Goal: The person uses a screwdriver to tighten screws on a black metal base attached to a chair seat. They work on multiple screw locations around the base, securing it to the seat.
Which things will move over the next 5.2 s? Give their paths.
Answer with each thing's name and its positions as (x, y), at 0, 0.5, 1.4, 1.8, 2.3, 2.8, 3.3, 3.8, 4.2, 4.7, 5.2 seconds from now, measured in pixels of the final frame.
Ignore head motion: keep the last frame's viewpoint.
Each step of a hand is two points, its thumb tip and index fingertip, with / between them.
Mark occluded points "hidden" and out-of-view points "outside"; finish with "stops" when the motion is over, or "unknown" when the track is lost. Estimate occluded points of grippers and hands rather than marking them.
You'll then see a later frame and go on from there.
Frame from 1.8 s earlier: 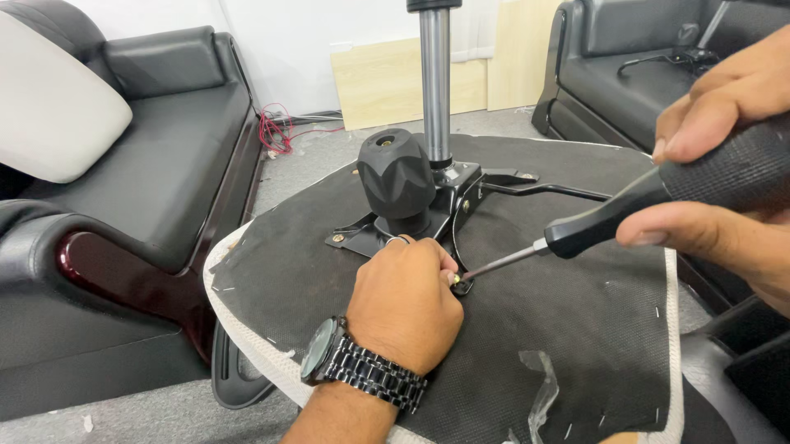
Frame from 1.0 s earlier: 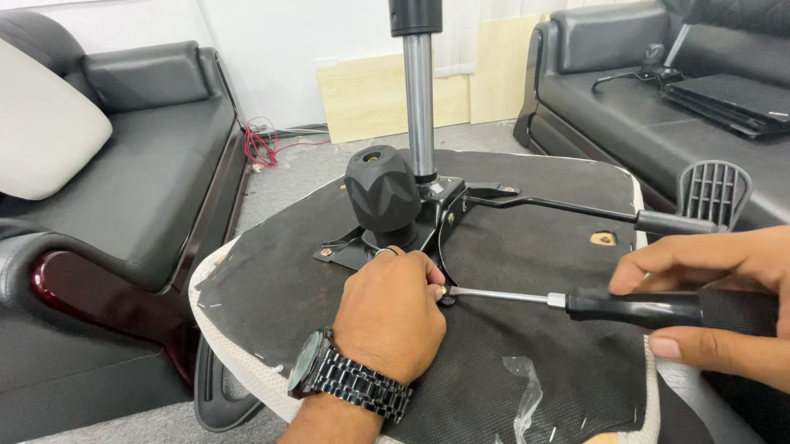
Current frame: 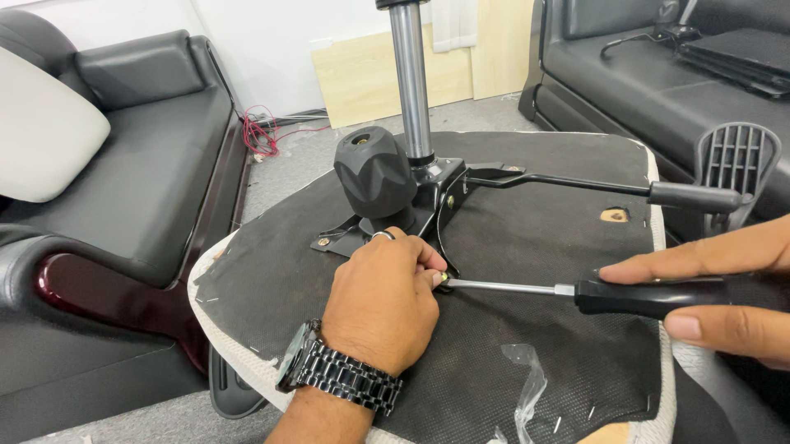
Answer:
black-handled screwdriver: (642, 298) (637, 335) (636, 361) (635, 368) (628, 337) (658, 306) (612, 270) (578, 273) (530, 264) (520, 301) (520, 301)
left hand: (432, 273)/(432, 270) (437, 271)/(436, 272) (435, 273)/(438, 272) (439, 276)/(442, 269) (437, 281)/(433, 277) (439, 277)/(428, 280) (454, 281)/(416, 275) (434, 280)/(429, 280) (442, 301)/(427, 287) (429, 276)/(418, 270) (408, 266)/(394, 240)
right hand: (669, 324)/(635, 286) (652, 363)/(616, 321) (661, 386)/(625, 334) (661, 401)/(635, 347) (654, 367)/(628, 325) (693, 338)/(660, 300) (625, 300)/(620, 260) (606, 304)/(610, 259) (545, 302)/(566, 245) (447, 286)/(450, 272) (450, 282)/(455, 282)

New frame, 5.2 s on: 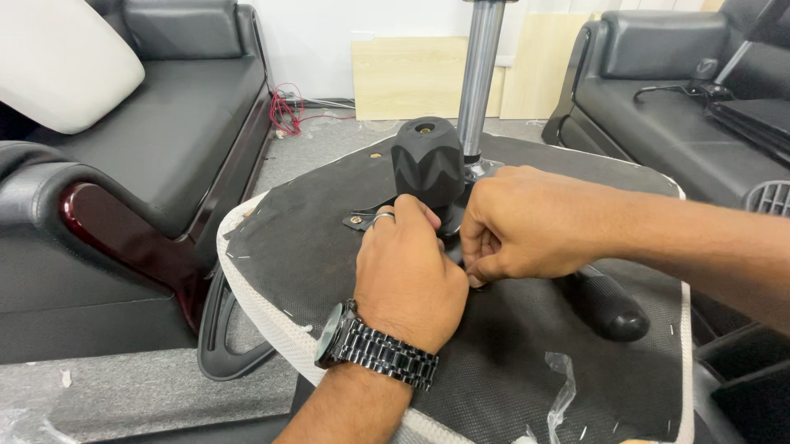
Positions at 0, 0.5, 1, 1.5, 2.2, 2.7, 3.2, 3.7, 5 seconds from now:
left hand: (436, 254)/(428, 227) (448, 267)/(409, 217) (442, 271)/(410, 225) (447, 274)/(410, 225) (467, 288)/(408, 228) (482, 296)/(414, 223) (473, 301)/(416, 225) (472, 296)/(417, 227) (466, 295)/(419, 231)
right hand: (479, 275)/(483, 277) (484, 289)/(470, 283) (474, 291)/(478, 268) (481, 291)/(473, 282) (475, 294)/(484, 269) (480, 297)/(473, 280) (487, 288)/(493, 270) stops

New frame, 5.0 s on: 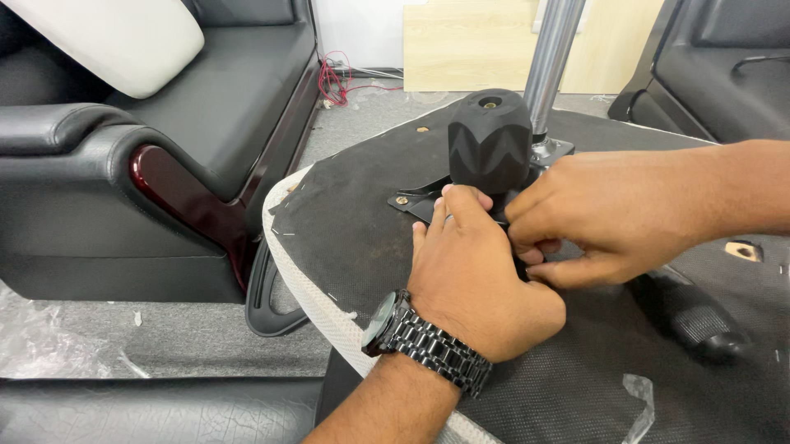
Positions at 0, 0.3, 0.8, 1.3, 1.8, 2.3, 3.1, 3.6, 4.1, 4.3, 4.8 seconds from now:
right hand: (542, 278)/(556, 262) (536, 278)/(545, 259) (557, 282)/(542, 262) (556, 283)/(537, 260) (555, 281)/(550, 260) (542, 280)/(534, 254) (543, 279)/(524, 260) (554, 274)/(542, 266) (544, 279)/(546, 265) (522, 269)/(535, 258) (551, 281)/(540, 270)

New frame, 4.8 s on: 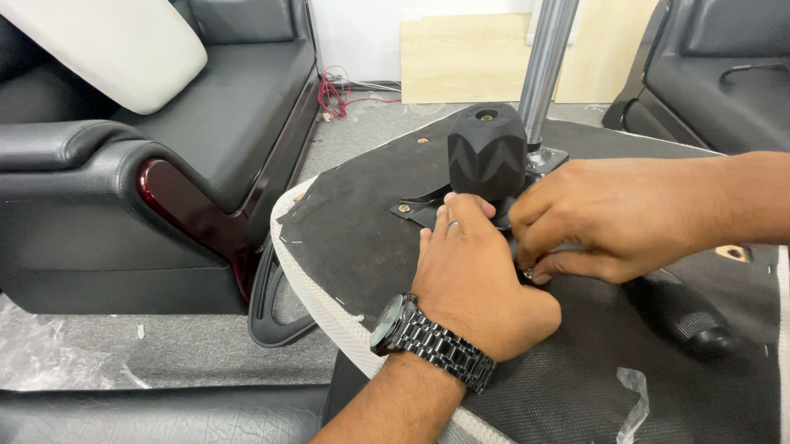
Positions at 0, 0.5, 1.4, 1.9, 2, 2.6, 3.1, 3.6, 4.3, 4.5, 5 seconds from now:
black-handled screwdriver: (652, 291) (652, 291) (652, 291) (652, 291) (652, 291) (652, 291) (652, 291) (652, 291) (671, 272) (691, 288) (592, 130)
brass screw: (528, 274) (529, 270) (529, 269) (529, 268) (531, 268) hidden hidden hidden hidden hidden (738, 277)
left hand: (532, 289)/(478, 217) (539, 285)/(482, 214) (525, 285)/(480, 220) (533, 285)/(487, 218) (533, 286)/(489, 217) (566, 282)/(497, 211) (556, 279)/(494, 211) (549, 264)/(488, 206) (530, 267)/(439, 170) (525, 264)/(436, 166) (499, 225)/(452, 173)
right hand: (548, 282)/(538, 272) (551, 286)/(532, 275) (533, 289)/(534, 257) (546, 288)/(543, 260) (550, 287)/(537, 259) (557, 296)/(535, 265) (573, 290)/(550, 265) (557, 282)/(552, 266) (666, 297)/(675, 265) (693, 303)/(690, 295) (486, 165)/(523, 122)

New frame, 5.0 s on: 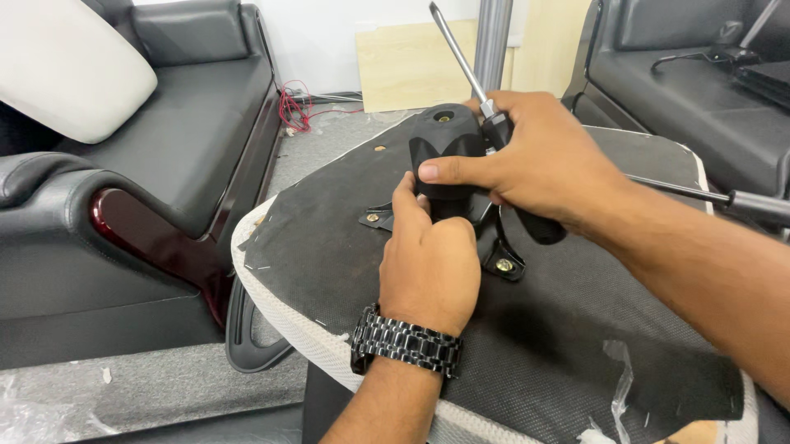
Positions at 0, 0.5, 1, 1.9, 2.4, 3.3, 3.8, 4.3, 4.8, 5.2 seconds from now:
black-handled screwdriver: (500, 133) (508, 133) (560, 130) (724, 84) (631, 134) (556, 122) (527, 129) (522, 129) (518, 128) (513, 129)
chair seat with black metal base: (491, 250) (498, 248) (509, 249) (546, 261) stops
left hand: (450, 227)/(405, 181) (342, 203)/(293, 200) (334, 265)/(267, 256) (413, 342)/(440, 281) (479, 274)/(474, 249) (451, 271)/(472, 256) (467, 282)/(476, 269) stops
right hand: (430, 171)/(464, 127) (439, 169)/(467, 155) (513, 165)/(496, 131) (643, 152)/(639, 83) (641, 158)/(581, 120) (575, 62)/(549, 20) (560, 69)/(529, 27) (552, 71)/(523, 24) (543, 72)/(515, 25) (536, 81)/(508, 26)

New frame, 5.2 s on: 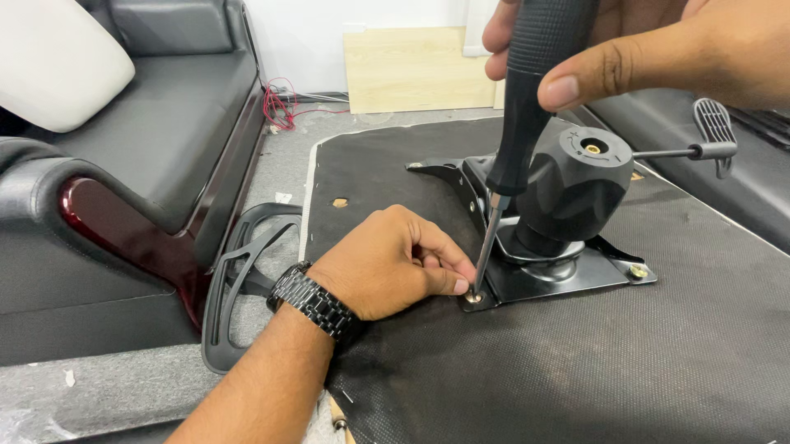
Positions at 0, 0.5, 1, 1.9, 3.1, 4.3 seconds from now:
black-handled screwdriver: (518, 141) (519, 152) (521, 150) (533, 163) (510, 148) (514, 143)
left hand: (464, 288)/(469, 281) (460, 289)/(468, 283) (471, 301)/(470, 287) (469, 306)/(471, 287) (466, 307)/(473, 288) (461, 305)/(470, 289)
right hand: (537, 93)/(510, 37) (544, 73)/(520, 26) (542, 60)/(507, 16) (546, 97)/(484, 62) (547, 69)/(495, 24) (567, 40)/(534, 38)

